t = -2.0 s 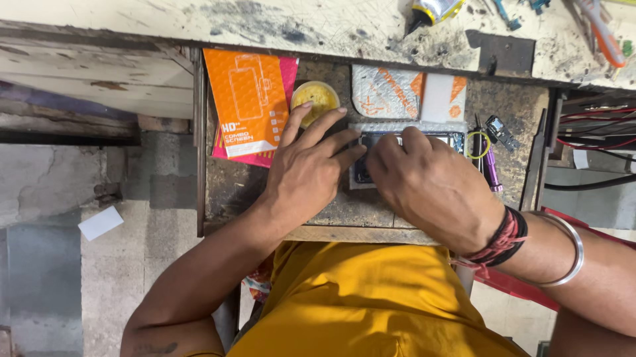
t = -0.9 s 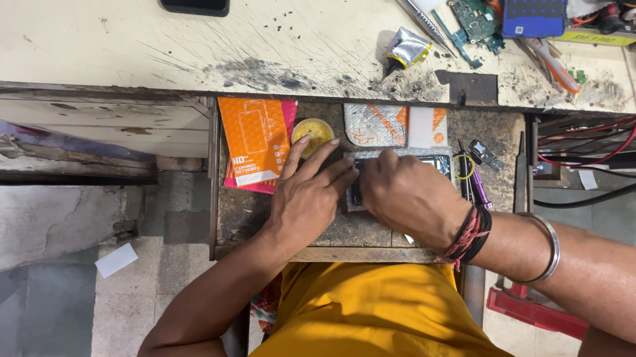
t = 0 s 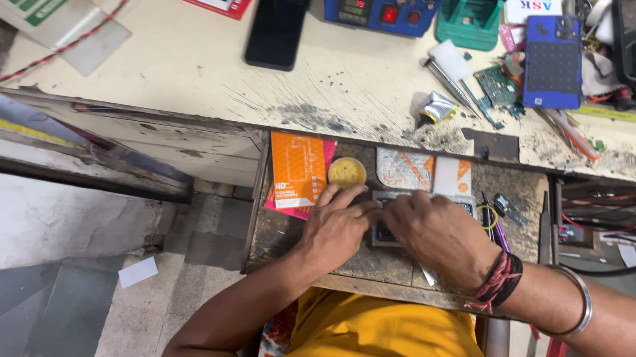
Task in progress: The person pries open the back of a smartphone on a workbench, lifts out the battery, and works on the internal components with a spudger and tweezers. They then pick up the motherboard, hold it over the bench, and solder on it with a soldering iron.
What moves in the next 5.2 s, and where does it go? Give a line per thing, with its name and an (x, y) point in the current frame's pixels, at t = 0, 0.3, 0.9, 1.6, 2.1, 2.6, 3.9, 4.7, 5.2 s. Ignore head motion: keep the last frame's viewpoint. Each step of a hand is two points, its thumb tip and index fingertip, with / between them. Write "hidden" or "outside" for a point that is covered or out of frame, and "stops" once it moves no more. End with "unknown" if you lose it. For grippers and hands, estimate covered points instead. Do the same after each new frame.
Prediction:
left hand: (362, 221)/(376, 213) (362, 223)/(378, 212) (359, 223)/(377, 212) (362, 227)/(378, 216) (373, 221)/(380, 214) (368, 227)/(385, 218) (359, 241)/(379, 225) stops
right hand: (408, 231)/(403, 220) (411, 228)/(404, 215) (405, 234)/(405, 225) (411, 235)/(409, 226) (434, 239)/(407, 218) (424, 233)/(423, 218) (400, 219)/(401, 212) (407, 217)/(410, 211) (411, 221)/(412, 209)

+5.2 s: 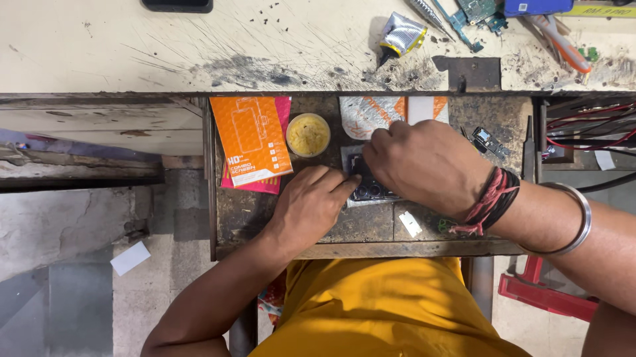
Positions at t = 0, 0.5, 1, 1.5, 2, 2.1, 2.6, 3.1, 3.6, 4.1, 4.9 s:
left hand: (339, 195)/(355, 179) (345, 183)/(356, 171) (340, 182)/(351, 167) (340, 192)/(359, 181) (338, 197)/(358, 184) (338, 198)/(357, 186) (278, 106)/(284, 90) (250, 31)/(262, 6) (290, 120)/(296, 107) (362, 218)/(342, 192) (360, 212)/(346, 181)
right hand: (387, 171)/(387, 158) (405, 166)/(381, 156) (393, 173)/(390, 160) (402, 160)/(385, 153) (375, 175)/(376, 166) (376, 175)/(383, 170) (374, 173)/(381, 172) (369, 180)/(376, 176) (364, 171)/(369, 168) (366, 172)/(374, 168) (381, 170)/(373, 156)

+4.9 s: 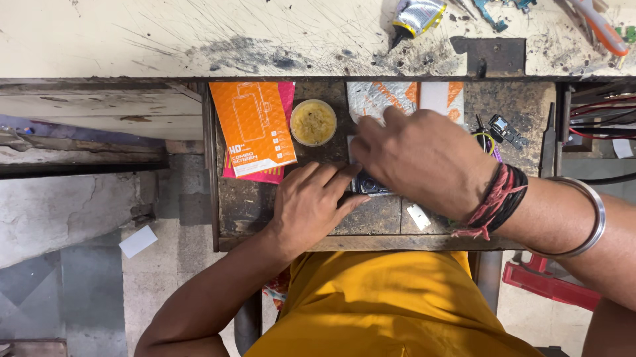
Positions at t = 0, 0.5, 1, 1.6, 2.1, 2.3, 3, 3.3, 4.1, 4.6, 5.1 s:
small blue precision screwdriver: hidden hidden (380, 158) (411, 163) (413, 163) (416, 163) (397, 183) (388, 191) hidden hidden hidden
left hand: (366, 202)/(352, 170) (364, 199)/(354, 170) (360, 182)/(348, 156) (300, 93)/(305, 84) (265, 4)/outside (273, 51)/(274, 17) (354, 176)/(371, 154) (354, 176)/(374, 152) (348, 176)/(369, 155) stops
right hand: (390, 159)/(381, 145) (389, 154)/(389, 147) (408, 160)/(392, 152) (414, 169)/(413, 158) (415, 169)/(414, 158) (421, 169)/(419, 157) (429, 200)/(406, 183) (428, 209)/(399, 189) (381, 225)/(390, 217) (379, 216)/(386, 204) (390, 213)/(382, 199)

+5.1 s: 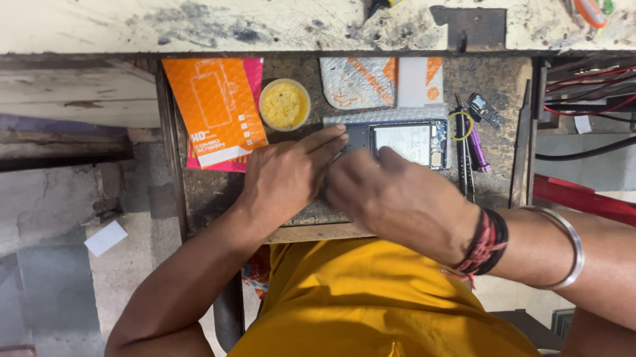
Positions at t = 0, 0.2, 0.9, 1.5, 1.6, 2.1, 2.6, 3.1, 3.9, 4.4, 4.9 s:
small blue precision screwdriver: hidden hidden hidden (384, 157) (392, 150) (389, 159) (381, 174) hidden hidden hidden hidden
left hand: (321, 162)/(342, 141) (326, 160)/(346, 138) (327, 158)/(350, 137) (336, 150)/(356, 135) (346, 159)/(355, 139) (338, 156)/(348, 148) (337, 160)/(348, 151) (325, 162)/(344, 152) (326, 160)/(342, 149) stops
right hand: (369, 198)/(360, 184) (377, 196)/(365, 184) (395, 195)/(369, 179) (423, 165)/(400, 155) (407, 152)/(400, 143) (404, 166)/(401, 155) (416, 188)/(392, 172) (399, 195)/(409, 198) (380, 203)/(379, 191) (378, 201)/(379, 196) (378, 201)/(369, 195)

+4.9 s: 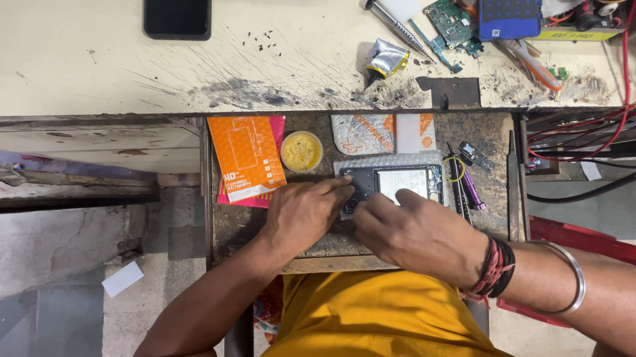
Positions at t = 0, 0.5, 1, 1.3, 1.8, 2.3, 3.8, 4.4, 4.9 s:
left hand: (340, 199)/(348, 190) (337, 202)/(350, 191) (340, 205)/(353, 193) (354, 197)/(361, 191) (354, 202)/(362, 191) (352, 202)/(361, 192) (358, 202)/(366, 194) (353, 197)/(359, 188) (339, 203)/(355, 191)
right hand: (385, 239)/(376, 232) (388, 237)/(375, 229) (414, 236)/(385, 221) (428, 226)/(396, 206) (422, 227)/(397, 213) (422, 227)/(395, 212) (426, 219)/(403, 207) (410, 209)/(400, 197) (404, 232)/(391, 222)

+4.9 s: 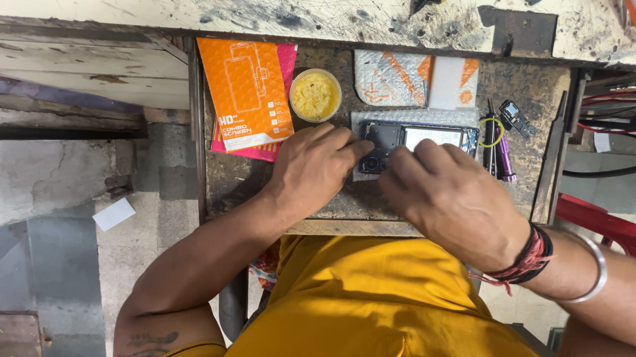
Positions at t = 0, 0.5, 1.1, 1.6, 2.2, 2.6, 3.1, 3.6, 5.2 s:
small blue precision screwdriver: hidden hidden hidden hidden hidden (412, 153) (411, 149) (472, 153) hidden
left hand: (348, 158)/(367, 146) (350, 159)/(368, 145) (352, 159)/(370, 145) (355, 157)/(370, 147) (360, 155)/(370, 144) (371, 148)/(374, 138) (361, 140)/(360, 131) outside (363, 191)/(368, 125)
right hand: (419, 197)/(405, 184) (396, 183)/(432, 171) (415, 181)/(402, 170) (414, 168)/(404, 153) (440, 178)/(407, 159) (427, 163)/(419, 149) (422, 158)/(419, 144) (462, 156)/(466, 143) (372, 29)/(402, 26)

